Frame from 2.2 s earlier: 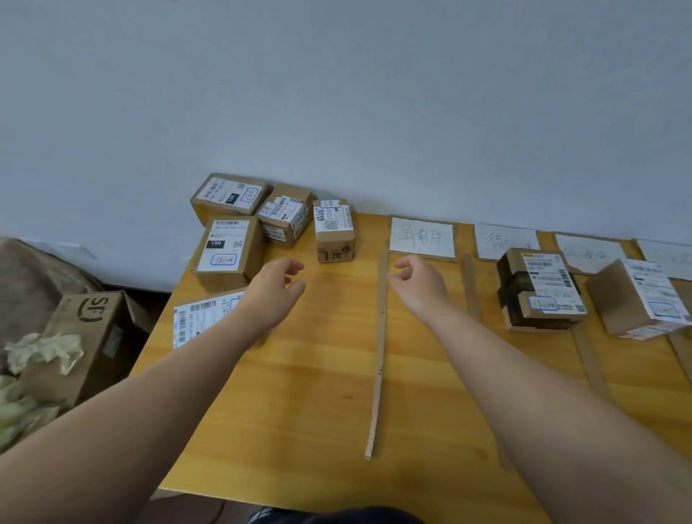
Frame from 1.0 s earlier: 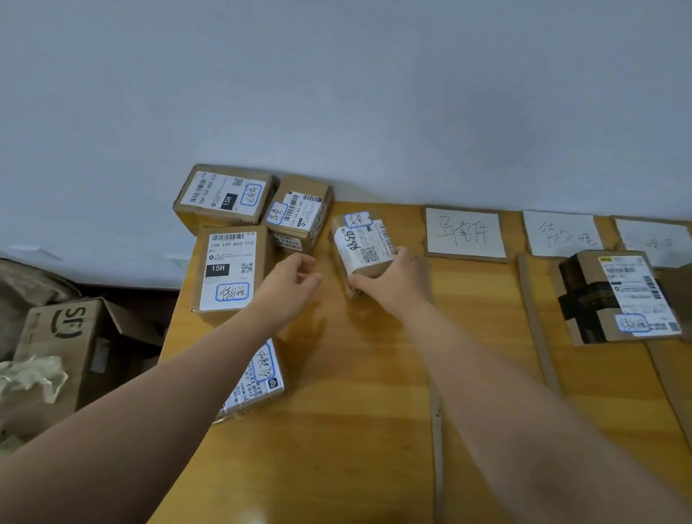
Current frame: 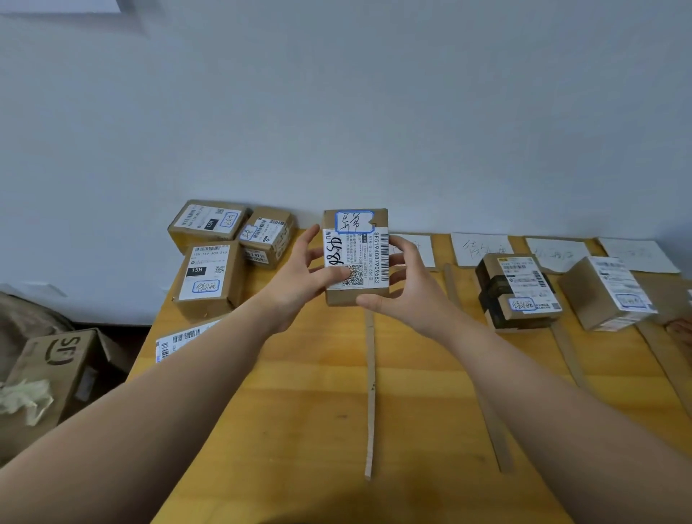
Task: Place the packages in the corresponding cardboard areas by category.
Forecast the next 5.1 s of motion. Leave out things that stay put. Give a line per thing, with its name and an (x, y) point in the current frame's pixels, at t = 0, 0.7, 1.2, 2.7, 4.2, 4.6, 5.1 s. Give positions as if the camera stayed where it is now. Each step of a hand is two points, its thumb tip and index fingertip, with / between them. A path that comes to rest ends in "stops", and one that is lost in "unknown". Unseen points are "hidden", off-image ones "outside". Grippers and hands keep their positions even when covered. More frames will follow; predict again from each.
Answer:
small cardboard box with handwritten number: (356, 257) (365, 279) (421, 307) (415, 276) (417, 283) stops
tall cardboard box with 15H label: (210, 279) (210, 279) (210, 279) (210, 279) (227, 265) (244, 236) (245, 239)
left hand: (355, 273)/(322, 225) (369, 289)/(330, 266) (364, 297)/(349, 283) (324, 276)/(322, 268) (197, 272)/(189, 264) (193, 271)/(197, 242) (193, 275)/(196, 250)
right hand: (356, 297)/(385, 234) (352, 317)/(380, 262) (405, 322)/(442, 285) (411, 284)/(420, 264) (237, 274)/(234, 277) (238, 261)/(260, 259) (236, 268)/(262, 266)

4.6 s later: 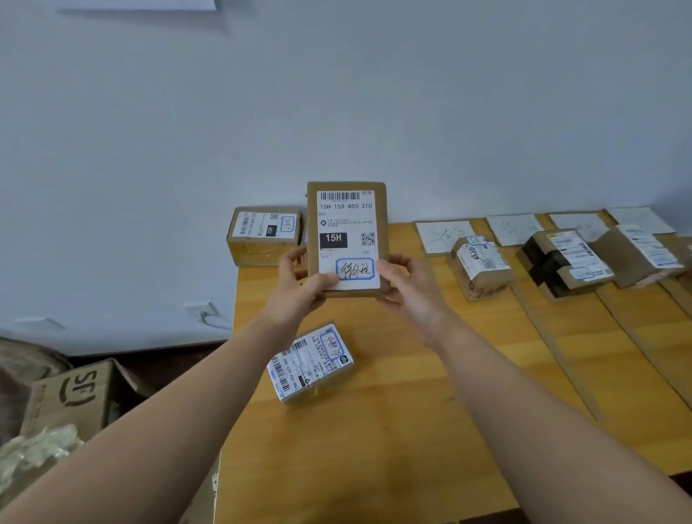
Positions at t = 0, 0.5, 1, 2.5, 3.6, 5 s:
tall cardboard box with 15H label: (347, 239) (359, 242) (395, 247) (600, 336) (583, 323) (593, 324)
left hand: (338, 279)/(313, 250) (342, 281)/(324, 257) (378, 284)/(365, 258) (589, 306)/(573, 310) (586, 307)/(564, 315) (345, 271)/(339, 262)
right hand: (374, 263)/(381, 259) (388, 269)/(396, 265) (429, 275)/(431, 271) (646, 326)/(641, 337) (629, 313)/(652, 329) (425, 280)/(429, 291)

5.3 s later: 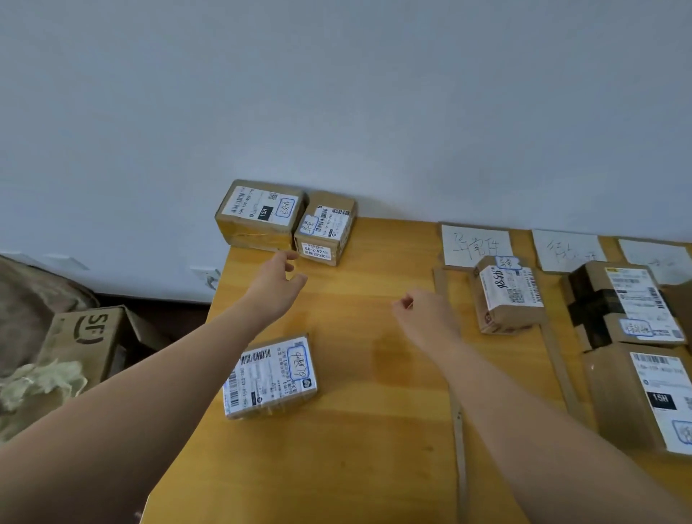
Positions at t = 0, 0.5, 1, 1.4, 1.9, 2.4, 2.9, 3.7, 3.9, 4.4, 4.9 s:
small cardboard box with barcode labels: (325, 227) (326, 225) (339, 229) (365, 258) (418, 284) (479, 335) (525, 358) (514, 374) (514, 365) (514, 359) (525, 375)
left hand: (305, 269)/(297, 251) (326, 226)/(318, 249) (325, 246)/(321, 250) (336, 260)/(332, 260) (349, 280)/(349, 277) (446, 350)/(421, 316) (499, 364)/(472, 336) (477, 370)/(473, 368) (477, 372)/(472, 370) (457, 387)/(455, 385) (424, 381)/(421, 370)
right hand: (399, 300)/(401, 314) (390, 270)/(389, 277) (369, 218)/(393, 202) (371, 255)/(400, 249) (441, 299)/(436, 278) (513, 356)/(506, 334) (573, 379)/(557, 353) (554, 381)/(563, 371) (555, 373)/(565, 365) (560, 362)/(575, 359) (552, 364)/(554, 353)

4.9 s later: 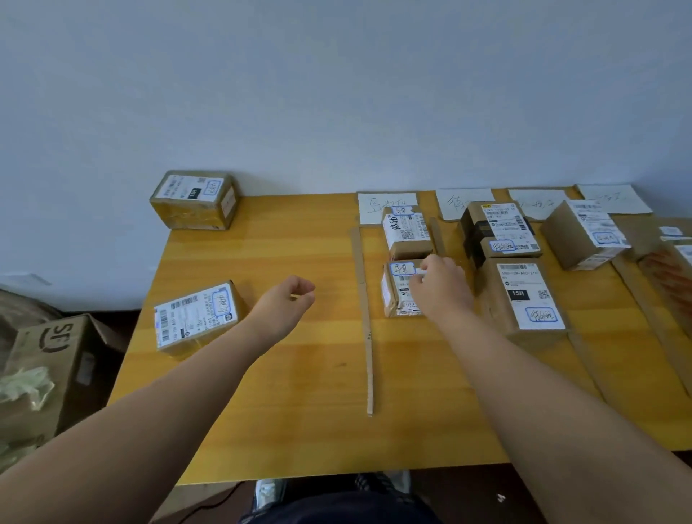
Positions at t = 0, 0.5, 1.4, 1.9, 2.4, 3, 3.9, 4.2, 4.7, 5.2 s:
taped cardboard box with large white label: (200, 318) (207, 315) (249, 284) (281, 240) (287, 243) (420, 263) (594, 283) (610, 288) (612, 307) (610, 297)
left hand: (312, 290)/(314, 286) (207, 330)/(197, 289) (214, 291)/(251, 232) (214, 229)/(216, 196) (225, 239)/(230, 218) (343, 255)/(349, 250) (538, 257)/(536, 258) (560, 254)/(560, 256) (616, 281)/(600, 277) (622, 304)/(597, 287)
right hand: (418, 269)/(424, 264) (292, 318)/(291, 317) (255, 250)/(300, 246) (282, 258)/(290, 260) (285, 260)/(297, 263) (436, 270)/(425, 285) (632, 285)/(619, 294) (648, 287)/(639, 296) (653, 309)/(643, 311) (645, 295)/(658, 304)

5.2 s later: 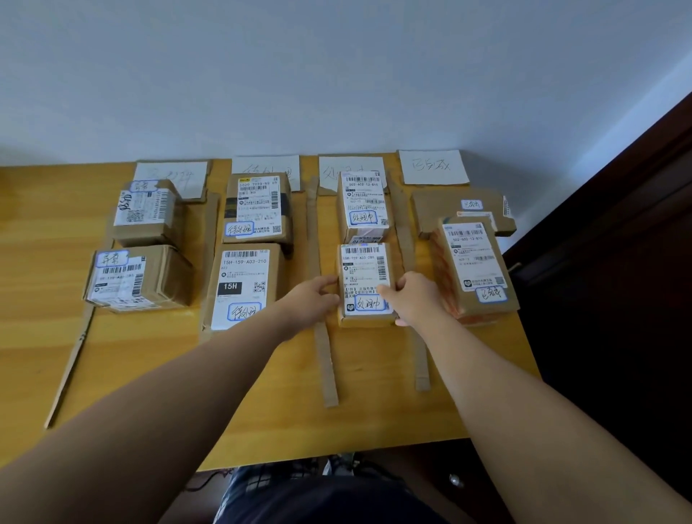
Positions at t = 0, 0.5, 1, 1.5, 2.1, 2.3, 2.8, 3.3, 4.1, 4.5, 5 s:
left hand: (339, 297)/(336, 274) (323, 290)/(324, 278) (166, 264)/(178, 252) outside outside outside outside outside outside outside outside
right hand: (380, 284)/(390, 294) (389, 271)/(398, 276) (289, 251)/(297, 257) (42, 220)/(60, 227) outside outside outside outside outside outside outside

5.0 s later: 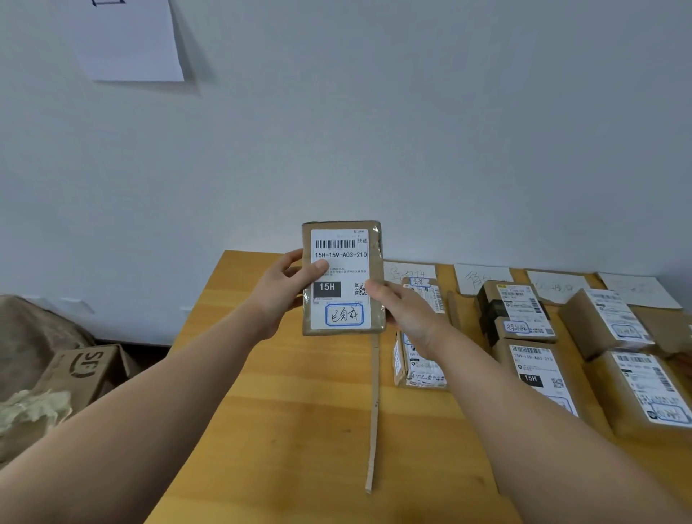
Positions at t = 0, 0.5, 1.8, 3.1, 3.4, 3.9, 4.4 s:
taped cardboard box with 15H label: (343, 278) (354, 279) outside outside outside outside outside
left hand: (328, 265)/(315, 253) (334, 264)/(316, 260) (631, 401)/(618, 396) outside outside outside outside
right hand: (361, 283)/(355, 285) (373, 275)/(366, 282) outside outside outside outside outside

